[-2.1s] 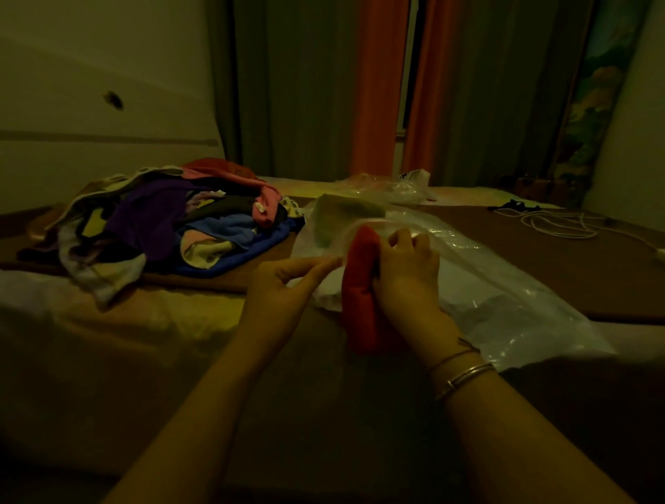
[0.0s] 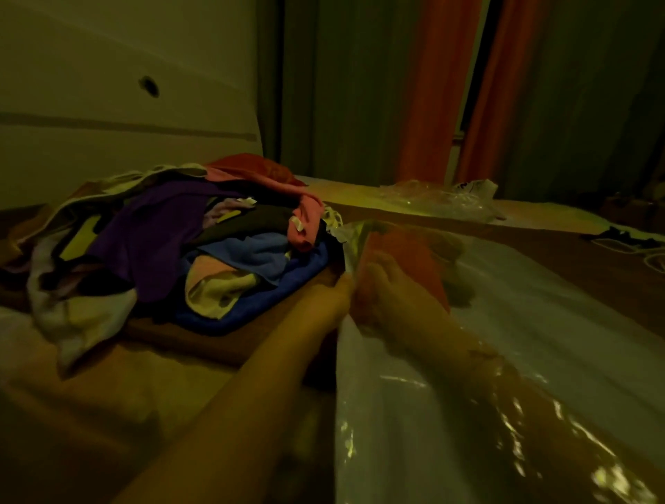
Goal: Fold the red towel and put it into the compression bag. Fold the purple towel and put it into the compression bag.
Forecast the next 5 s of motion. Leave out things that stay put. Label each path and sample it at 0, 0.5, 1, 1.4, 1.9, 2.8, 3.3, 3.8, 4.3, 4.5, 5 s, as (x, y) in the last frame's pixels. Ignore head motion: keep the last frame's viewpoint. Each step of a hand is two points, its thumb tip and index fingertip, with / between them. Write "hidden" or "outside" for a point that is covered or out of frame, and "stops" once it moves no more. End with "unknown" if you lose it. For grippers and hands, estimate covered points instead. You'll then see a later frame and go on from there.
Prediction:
purple towel: (156, 231) (156, 231) (156, 231) (156, 231) (156, 231) (156, 231) (147, 224) (227, 282) (219, 349) (173, 380) (156, 396)
clear plastic compression bag: (488, 348) (506, 371) (530, 400) outside outside outside stops

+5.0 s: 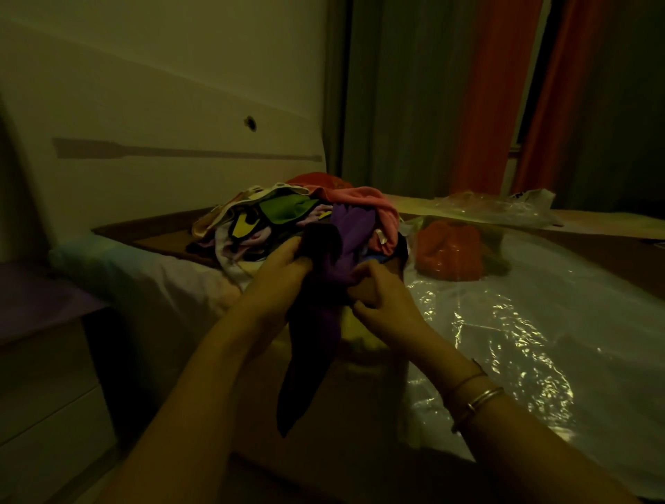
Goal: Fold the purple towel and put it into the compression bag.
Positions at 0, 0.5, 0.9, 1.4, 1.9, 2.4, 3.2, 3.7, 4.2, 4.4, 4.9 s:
purple towel: (327, 289) (303, 305) (302, 288) (269, 309) (296, 368) (300, 334) (352, 353) (348, 368) (340, 389) (340, 398) (356, 384)
left hand: (315, 257)/(334, 240) (318, 304)/(307, 256) (300, 266)/(295, 256) (240, 260)/(237, 262) (308, 294)/(326, 260) (235, 248)/(221, 243) (339, 272)/(342, 261) (331, 270)/(334, 260) (333, 279)/(332, 285) (342, 283)/(341, 282) (337, 273)/(349, 273)
right hand: (352, 305)/(351, 277) (348, 284)/(350, 274) (312, 276)/(323, 270) (350, 261)/(351, 263) (315, 264)/(319, 268) (356, 340)/(362, 334) (344, 284)/(343, 243) (345, 275)/(356, 275) (354, 287)/(347, 271) (344, 292)/(326, 289) (353, 270)/(351, 267)

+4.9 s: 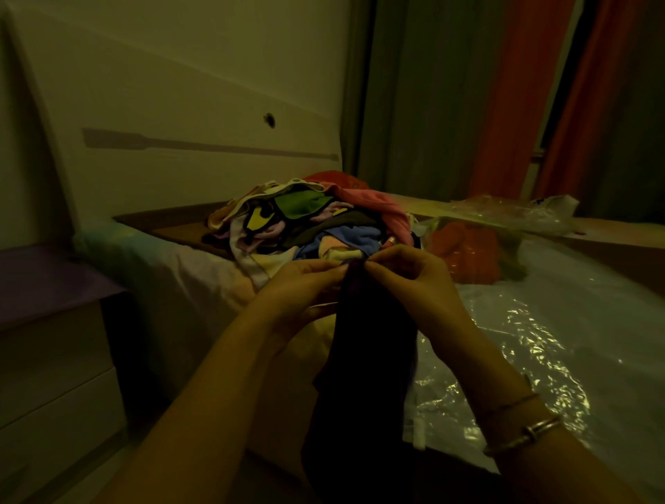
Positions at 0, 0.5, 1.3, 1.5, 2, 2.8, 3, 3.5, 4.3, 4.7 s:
purple towel: (364, 379) (345, 375) (306, 393) (297, 384) (291, 373) (326, 353) (336, 347) (330, 397) (316, 388) (343, 382)
left hand: (350, 267)/(362, 268) (338, 263)/(355, 257) (258, 246)/(275, 243) (250, 238)/(264, 233) (217, 231)/(225, 225) (322, 254)/(325, 244) (323, 258)/(328, 251) (308, 285)/(261, 255) (331, 272)/(324, 272) (338, 264)/(347, 270)
right hand: (366, 264)/(364, 261) (355, 295)/(342, 269) (335, 336)/(344, 332) (326, 335)/(339, 334) (372, 330)/(376, 315) (385, 308)/(390, 295) (404, 293)/(403, 286) (379, 305)/(386, 287) (327, 295)/(329, 293) (354, 275)/(367, 289)

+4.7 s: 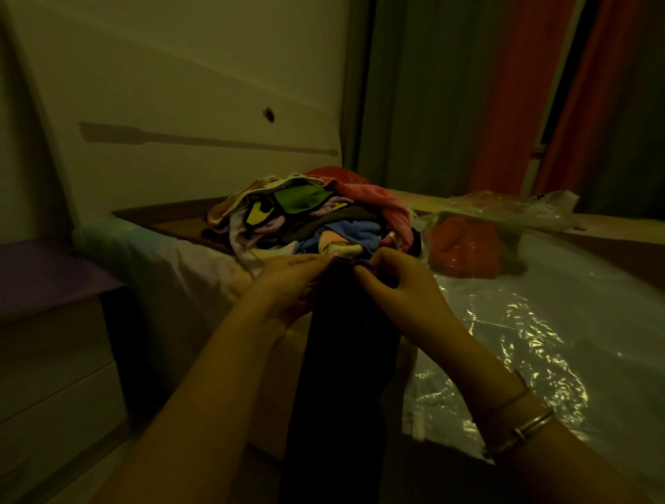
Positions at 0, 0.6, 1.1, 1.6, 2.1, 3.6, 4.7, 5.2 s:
purple towel: (343, 374) (328, 344) (311, 343) (325, 335) (338, 367) (382, 306) outside (601, 400)
clear plastic compression bag: (544, 335) (544, 335) (544, 335) (544, 335) (544, 335) (544, 335) (574, 332) outside
left hand: (338, 257)/(348, 262) (309, 253)/(313, 237) (296, 229)/(297, 215) (290, 230)/(286, 221) (309, 277)/(299, 254) (351, 232)/(344, 220) (570, 346)/(583, 356) (613, 291)/(597, 301)
right hand: (354, 268)/(367, 282) (382, 291)/(390, 270) (374, 278)/(375, 264) (362, 282)/(358, 276) (384, 261)/(369, 270) (407, 267)/(402, 253) outside (640, 387)/(616, 324)

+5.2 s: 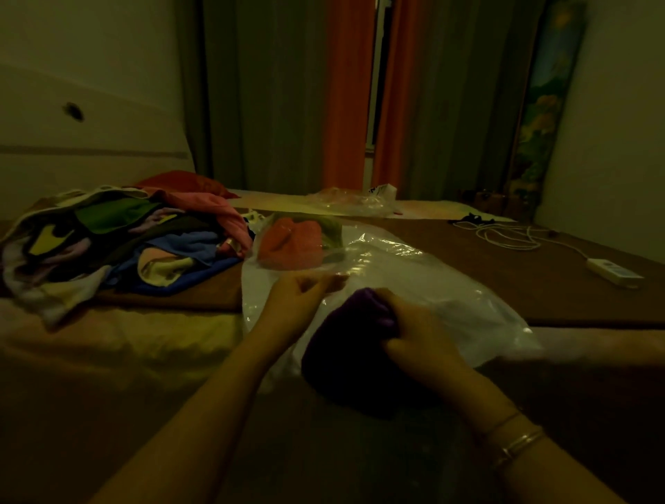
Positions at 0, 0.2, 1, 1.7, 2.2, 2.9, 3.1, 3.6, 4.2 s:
purple towel: (359, 351) (361, 336) (342, 260) (355, 250) (357, 223) stops
clear plastic compression bag: (400, 286) (420, 292) (403, 298) (379, 271) stops
left hand: (343, 272)/(346, 280) (339, 288)/(324, 320) (315, 209)/(314, 215) (322, 221)/(317, 221) (334, 233)/(324, 224) (328, 240)/(326, 228) (328, 240)/(327, 232) (332, 245)/(328, 234) (314, 269)/(305, 261)
right hand: (376, 335)/(360, 293) (383, 299)/(377, 268) (354, 240)/(355, 234) (355, 231)/(357, 227) (338, 236)/(340, 219) (348, 244)/(353, 246) (343, 254)/(346, 242) (331, 269)/(341, 262) (330, 270)/(332, 261)

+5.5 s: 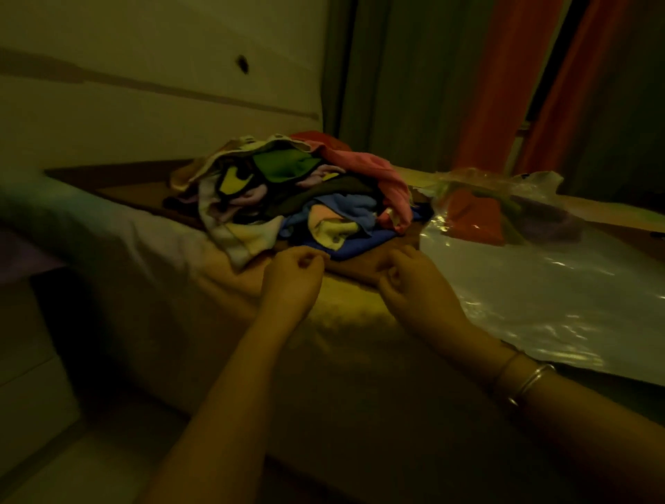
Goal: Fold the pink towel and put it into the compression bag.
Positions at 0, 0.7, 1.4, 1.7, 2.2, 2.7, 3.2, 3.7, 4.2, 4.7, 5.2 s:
pink towel: (376, 173) (377, 172) (385, 295) (397, 301) (414, 335) (427, 354) (442, 329) (458, 364) (448, 369) (403, 346) (422, 327)
left hand: (319, 254)/(329, 256) (304, 243)/(313, 237) (393, 252)/(384, 273) (406, 309)/(411, 307) (414, 317)/(419, 317) (456, 279)/(429, 284) (327, 196)/(321, 206) (376, 236)/(339, 229) (502, 256)/(493, 255) (449, 219)/(455, 221) (379, 149)/(376, 155)
right hand: (380, 274)/(380, 272) (383, 212)/(386, 217) (423, 272)/(429, 308) (430, 305)/(431, 297) (454, 290)/(452, 306) (510, 265)/(485, 279) outside/(648, 259) outside (534, 250)/(509, 242) (456, 339)/(438, 335) (551, 255)/(552, 278)

